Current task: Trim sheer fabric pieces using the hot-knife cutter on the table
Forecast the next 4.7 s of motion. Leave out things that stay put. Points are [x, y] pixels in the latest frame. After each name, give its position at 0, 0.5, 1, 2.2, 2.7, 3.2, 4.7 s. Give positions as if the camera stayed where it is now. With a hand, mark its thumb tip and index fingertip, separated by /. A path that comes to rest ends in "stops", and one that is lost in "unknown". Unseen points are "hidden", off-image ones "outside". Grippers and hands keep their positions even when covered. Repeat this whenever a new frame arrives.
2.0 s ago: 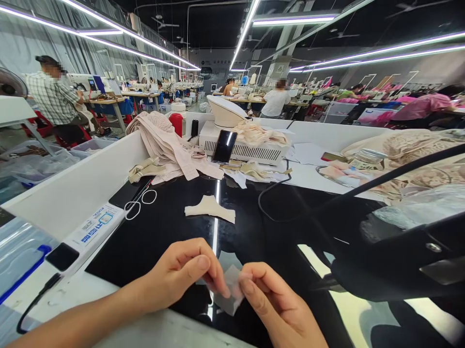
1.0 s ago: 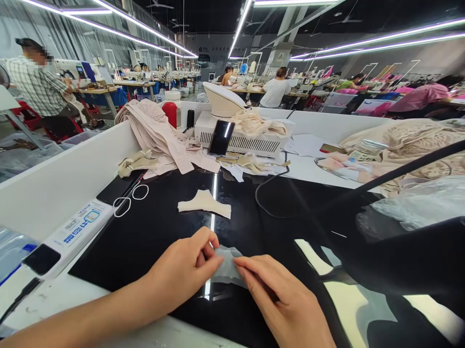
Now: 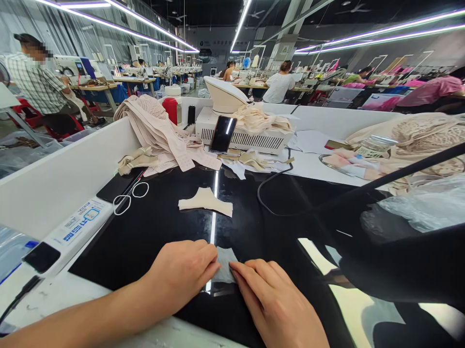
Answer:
sheer grey fabric piece: [225, 265] [224, 265] [226, 266] [238, 278] [240, 282] stops
black hot-knife cutter: [418, 266] [418, 266] [418, 266] [418, 266] [452, 238] [371, 218] [350, 212]
left hand: [217, 262]/[206, 268] [213, 262]/[207, 268] [224, 266]/[219, 269] [237, 297]/[227, 285] [239, 308]/[227, 289] stops

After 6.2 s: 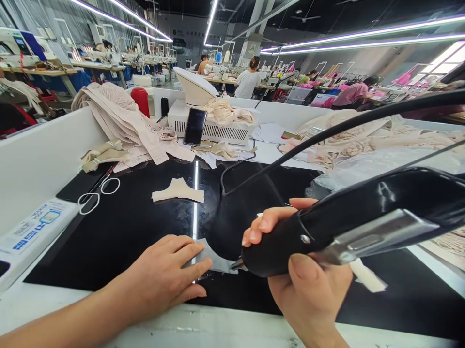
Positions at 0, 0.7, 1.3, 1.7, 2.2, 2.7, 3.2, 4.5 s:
sheer grey fabric piece: [209, 257] [228, 264] [230, 265] [232, 266] [230, 265] [211, 257] [181, 257] [181, 266]
black hot-knife cutter: [349, 222] [354, 220] [355, 216] [356, 216] [360, 224] [341, 208] [247, 206] [243, 207]
left hand: [207, 289]/[210, 264] [229, 308]/[228, 272] [233, 305]/[233, 269] [235, 307]/[234, 272] [233, 304]/[233, 271] [201, 286]/[211, 263] [167, 277]/[167, 259] [163, 272]/[168, 262]
right hand: [292, 249]/[293, 205] [296, 238]/[301, 203] [306, 231]/[306, 199] [301, 229]/[305, 199] [303, 239]/[304, 207] [280, 238]/[290, 205] [183, 228]/[203, 196] [174, 226]/[196, 195]

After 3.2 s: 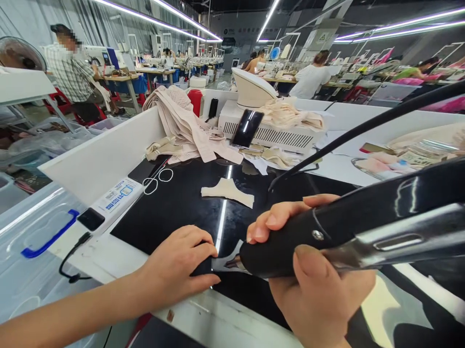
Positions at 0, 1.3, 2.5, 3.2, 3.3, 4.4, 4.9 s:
sheer grey fabric piece: [230, 261] [232, 271] [250, 267] [257, 269] [255, 268] [251, 272] [243, 270]
black hot-knife cutter: [360, 230] [357, 231] [438, 239] [440, 217] [421, 216] [392, 230] [386, 241]
left hand: [214, 277]/[215, 259] [212, 270]/[219, 261] [204, 261]/[222, 277] [234, 285]/[253, 258] [232, 288]/[251, 257] [233, 305]/[254, 259] [232, 299]/[256, 254]
right hand: [290, 234]/[307, 205] [280, 230]/[300, 202] [380, 238]/[393, 196] [336, 220]/[367, 194] [326, 219]/[355, 192] [327, 225]/[351, 197] [331, 238]/[348, 204]

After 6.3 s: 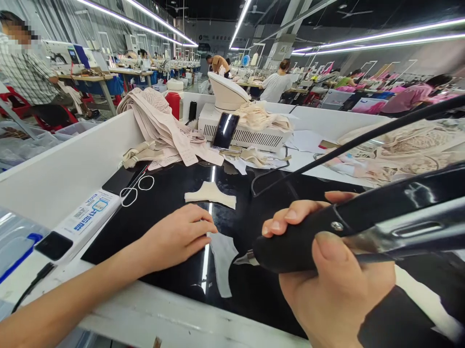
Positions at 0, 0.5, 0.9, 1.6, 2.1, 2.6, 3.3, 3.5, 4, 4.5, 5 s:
sheer grey fabric piece: [222, 253] [223, 259] [223, 259] [224, 262] [223, 262] [232, 251] [235, 281] [235, 278] [238, 276] [238, 262] [240, 259]
black hot-knife cutter: [367, 227] [366, 218] [361, 225] [350, 244] [348, 277] [391, 263] [373, 253] [370, 256] [368, 268] [375, 241] [368, 252]
left hand: [209, 236]/[217, 234] [228, 306]/[238, 254] [224, 304]/[237, 252] [224, 305]/[239, 251] [225, 304]/[239, 254] [222, 264]/[225, 264] [225, 299]/[239, 281] [227, 301]/[241, 281] [226, 298]/[241, 277] [225, 292]/[238, 274] [225, 298]/[238, 274]
right hand: [311, 221]/[330, 196] [293, 219]/[315, 197] [299, 228]/[318, 203] [291, 237]/[310, 211] [316, 278]/[325, 233] [344, 250]/[361, 220] [312, 253]/[329, 216] [318, 260]/[331, 220] [324, 270]/[337, 227] [311, 236]/[337, 211] [314, 253]/[330, 216]

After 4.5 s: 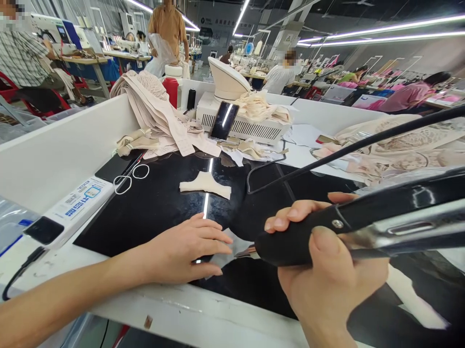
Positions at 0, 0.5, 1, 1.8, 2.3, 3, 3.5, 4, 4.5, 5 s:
sheer grey fabric piece: [232, 247] [234, 244] [232, 245] [239, 251] [241, 250] [233, 254] [230, 252] [222, 250] [222, 222] [213, 184]
black hot-knife cutter: [367, 222] [359, 231] [355, 244] [418, 230] [434, 226] [446, 227] hidden hidden hidden hidden
left hand: [218, 274]/[232, 258] [218, 279]/[232, 259] [219, 285]/[233, 260] [229, 292]/[244, 261] [225, 288]/[241, 259] [221, 257]/[232, 240] [214, 242]/[218, 241] [212, 235]/[217, 234] [216, 217]/[214, 221] [211, 180]/[207, 183]
right hand: [305, 219]/[333, 196] [308, 233]/[326, 201] [314, 245]/[327, 208] [340, 218]/[371, 201] [328, 214]/[361, 201] [345, 212]/[382, 201] [371, 229]/[390, 223] [227, 234]/[225, 236] [230, 214]/[231, 209] [223, 185]/[219, 192]

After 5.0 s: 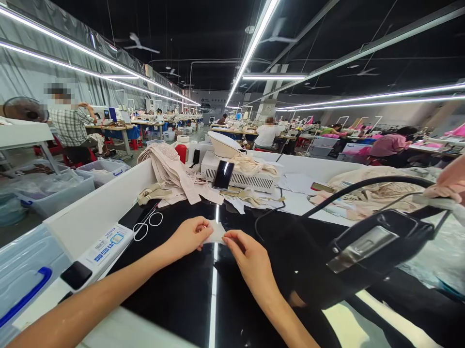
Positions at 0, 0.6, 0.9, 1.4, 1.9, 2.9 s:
sheer grey fabric piece: [374, 324] [374, 324] [374, 324] [374, 324] [379, 335] outside
left hand: [214, 229]/[211, 232] [208, 228]/[205, 224] [205, 230]/[202, 232] [211, 232]/[208, 235] [244, 279]/[239, 285] [282, 342]/[274, 327]
right hand: [225, 234]/[223, 241] [217, 233]/[219, 229] [215, 233]/[216, 229] outside [375, 343]/outside [277, 337]/[278, 346]

